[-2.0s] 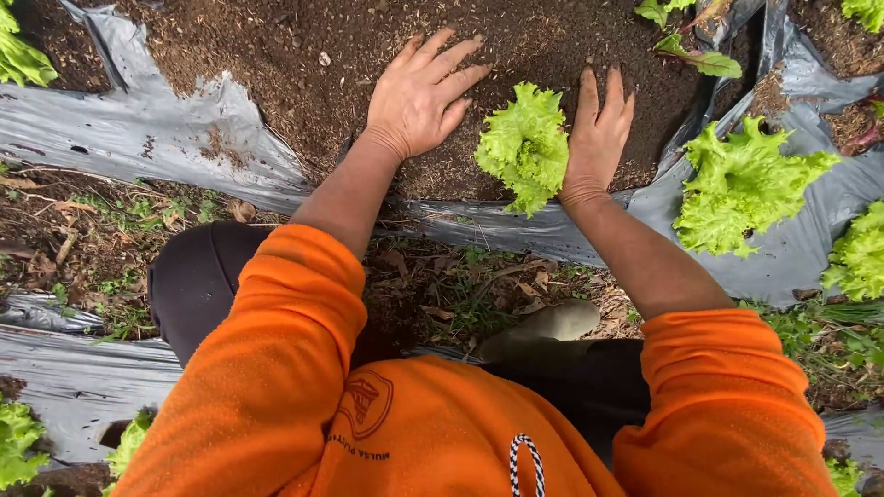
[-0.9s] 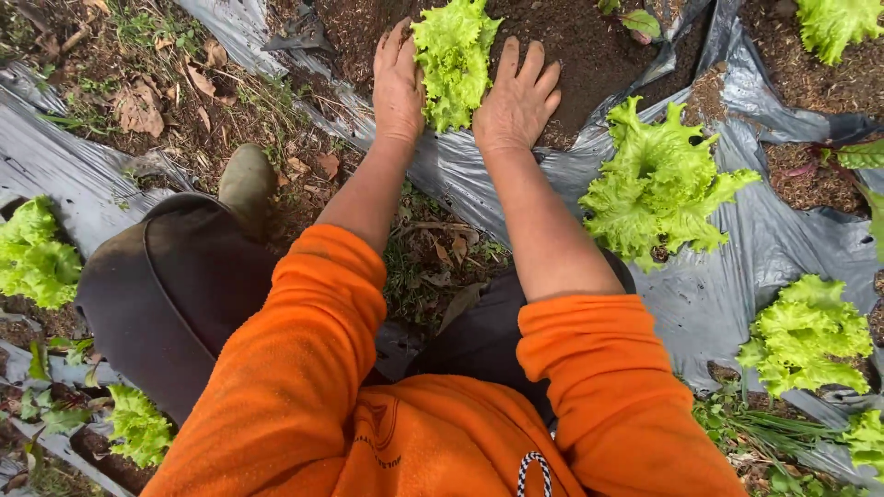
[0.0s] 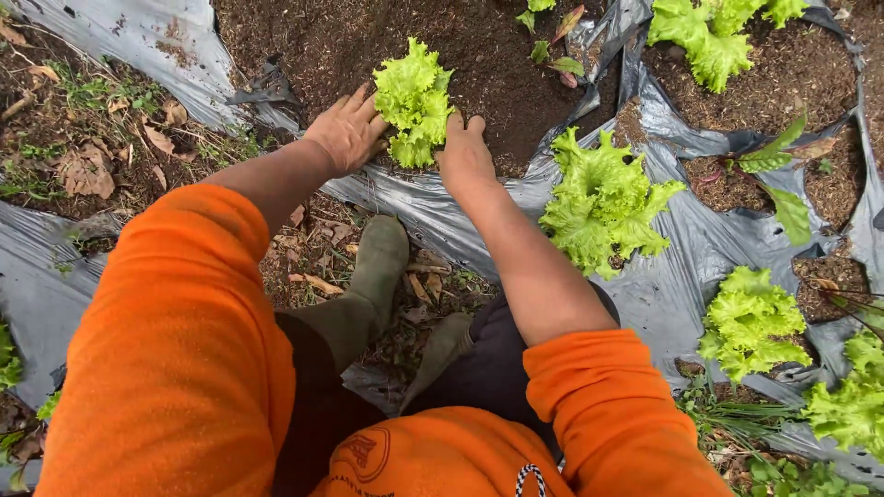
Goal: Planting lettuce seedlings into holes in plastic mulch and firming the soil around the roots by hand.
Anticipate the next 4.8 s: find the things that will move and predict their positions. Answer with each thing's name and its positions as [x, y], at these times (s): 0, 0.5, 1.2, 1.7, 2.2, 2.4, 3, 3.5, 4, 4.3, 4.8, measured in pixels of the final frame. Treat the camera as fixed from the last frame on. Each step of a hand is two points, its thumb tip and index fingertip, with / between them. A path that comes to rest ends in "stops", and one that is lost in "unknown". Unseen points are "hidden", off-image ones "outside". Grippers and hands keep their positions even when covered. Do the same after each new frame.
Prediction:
left hand: [386, 140]/[373, 131] [380, 72]/[423, 8] outside outside outside outside outside [423, 23]/outside [377, 48]/[387, 7] stops
right hand: [441, 159]/[464, 109] [468, 116]/[491, 78] outside outside outside outside outside [445, 4]/outside outside outside outside

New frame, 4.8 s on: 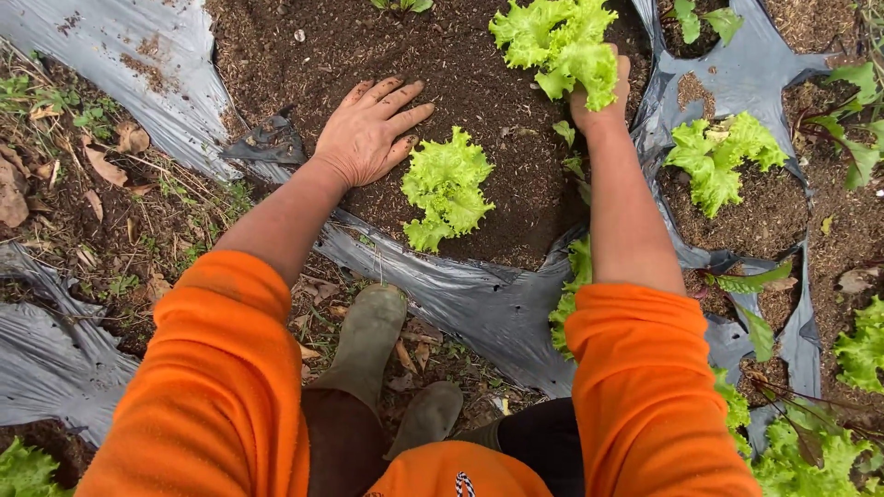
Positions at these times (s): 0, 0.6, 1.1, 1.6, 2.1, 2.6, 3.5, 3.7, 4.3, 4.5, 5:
left hand: [410, 144]/[431, 108] [413, 142]/[433, 106] [416, 136]/[434, 101] [418, 136]/[434, 101] [419, 138]/[436, 104] [416, 141]/[438, 108] [442, 104]/[449, 98] [433, 111]/[440, 107] [183, 121]/[189, 112] [318, 116]/[329, 104] [538, 346]/[539, 340]
right hand: [602, 60]/[602, 59] [613, 56]/[597, 68] [517, 200]/[508, 183] [573, 158]/[579, 145] [607, 129]/[600, 97] [527, 225]/[525, 219] [585, 114]/[588, 93] [546, 159]/[542, 176] [556, 259]/[541, 245] [575, 322]/[568, 324] [621, 462]/[622, 440]

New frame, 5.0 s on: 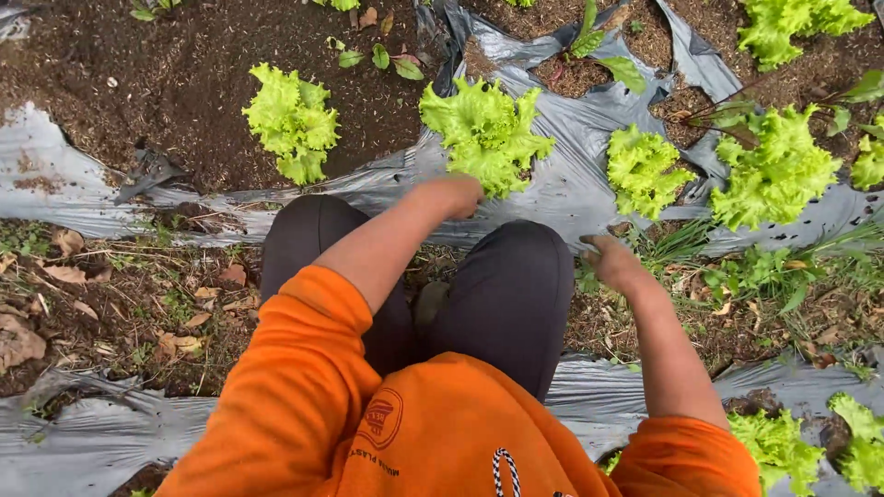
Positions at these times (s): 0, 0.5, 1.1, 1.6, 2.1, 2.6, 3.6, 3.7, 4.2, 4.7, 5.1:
silver plastic mulch sheet: [573, 166] [573, 166] [573, 166] [573, 166] [573, 166] [573, 166] [573, 166] [573, 166] [573, 166] [573, 166] [596, 116]
left hand: [465, 210]/[466, 205] [488, 193]/[488, 194] [456, 146]/[456, 148] [453, 143]/[458, 135] [457, 137]/[464, 125] [444, 149]/[448, 133] [452, 147]/[447, 144] [455, 151]/[450, 149] [444, 120]/[458, 113] [448, 71]/[461, 47] [533, 61]/[551, 56]
right hand: [586, 256]/[583, 241] [556, 125]/[545, 117] [529, 139]/[529, 113] [514, 132]/[527, 96] [509, 98]/[511, 69] [506, 109]/[498, 88] [499, 184]/[505, 163] [511, 176]/[519, 168] [554, 99]/[559, 87] [563, 60]/[583, 67] [583, 37]/[577, 42]

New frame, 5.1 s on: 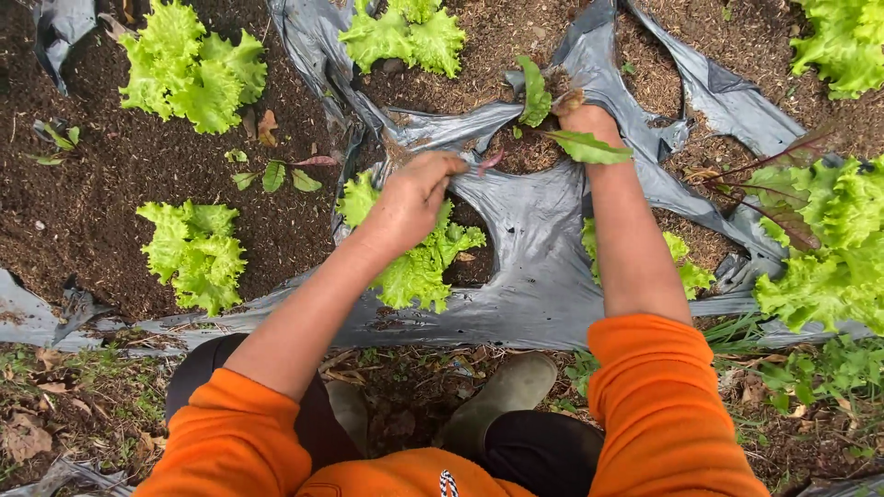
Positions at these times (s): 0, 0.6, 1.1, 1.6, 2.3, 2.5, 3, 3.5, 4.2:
silver plastic mulch sheet: [539, 228] [542, 246] [534, 268] [529, 266] [523, 268] [525, 298] stops
left hand: [435, 173]/[459, 163] [474, 141]/[492, 94] [501, 188]/[498, 143] [505, 137]/[479, 134] [366, 153]/[359, 118] [403, 113]/[391, 85] [419, 134]/[361, 67] [415, 135]/[364, 65] [385, 113]/[354, 43]
right hand: [536, 102]/[533, 104] [555, 43]/[540, 39] [537, 183]/[553, 183] [531, 193]/[535, 142] [402, 135]/[404, 106] [493, 86]/[503, 23] [430, 11]/[427, 12] [454, 53]/[439, 9] [388, 99]/[366, 63]

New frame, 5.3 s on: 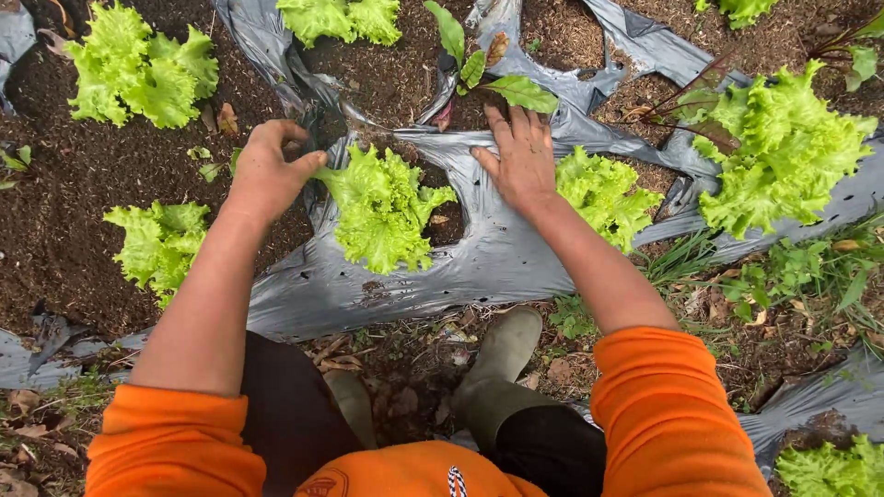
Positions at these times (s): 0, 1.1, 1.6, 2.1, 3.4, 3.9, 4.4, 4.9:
green lettuce seedling: [604, 197] [604, 197] [604, 197] [604, 197] [604, 197] [621, 205] [602, 179] [610, 186]
left hand: [326, 158]/[315, 130] [250, 104]/[265, 92] [244, 76]/[251, 56] [408, 196]/[396, 174] unknown
right hand: [471, 155]/[476, 116] [461, 115]/[489, 98] [466, 117]/[493, 103] [473, 120]/[490, 114] [611, 166]/[595, 167] [661, 195]/[645, 184] [629, 279]/[624, 262] [603, 268]/[598, 256]

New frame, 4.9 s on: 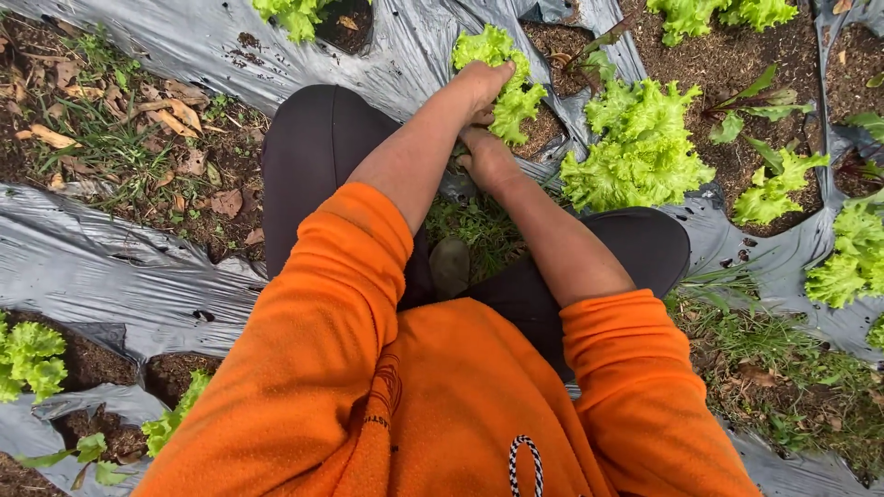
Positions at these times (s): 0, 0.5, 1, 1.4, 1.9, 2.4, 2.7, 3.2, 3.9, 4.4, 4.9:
green lettuce seedling: [503, 80] [501, 77] [497, 73] [501, 64] [501, 92] [482, 84] [483, 129] [484, 131] [476, 133] [486, 128] [479, 141]
silver plastic mulch sheet: [414, 48] [414, 48] [414, 48] [414, 48] [414, 48] [414, 48] [414, 48] [414, 48] [418, 36] [420, 31] [413, 30]
left hand: [514, 63]/[484, 68] [511, 54]/[482, 62] [511, 50]/[484, 57] [512, 49]/[483, 59] [496, 34]/[479, 40] [482, 33]/[448, 22] [495, 76]/[489, 68] [483, 98]/[485, 95] [483, 100]/[482, 97] [487, 100]/[482, 97] [480, 102]/[475, 102]
right hand: [462, 161]/[463, 145] [455, 154]/[453, 148] [451, 169]/[455, 163] [475, 131]/[475, 123] [541, 189]/[539, 180] [509, 102]/[522, 64] [508, 115]/[488, 101] [518, 92]/[521, 81] [509, 47]/[524, 43] [548, 48]/[547, 57] [483, 63]/[489, 74]

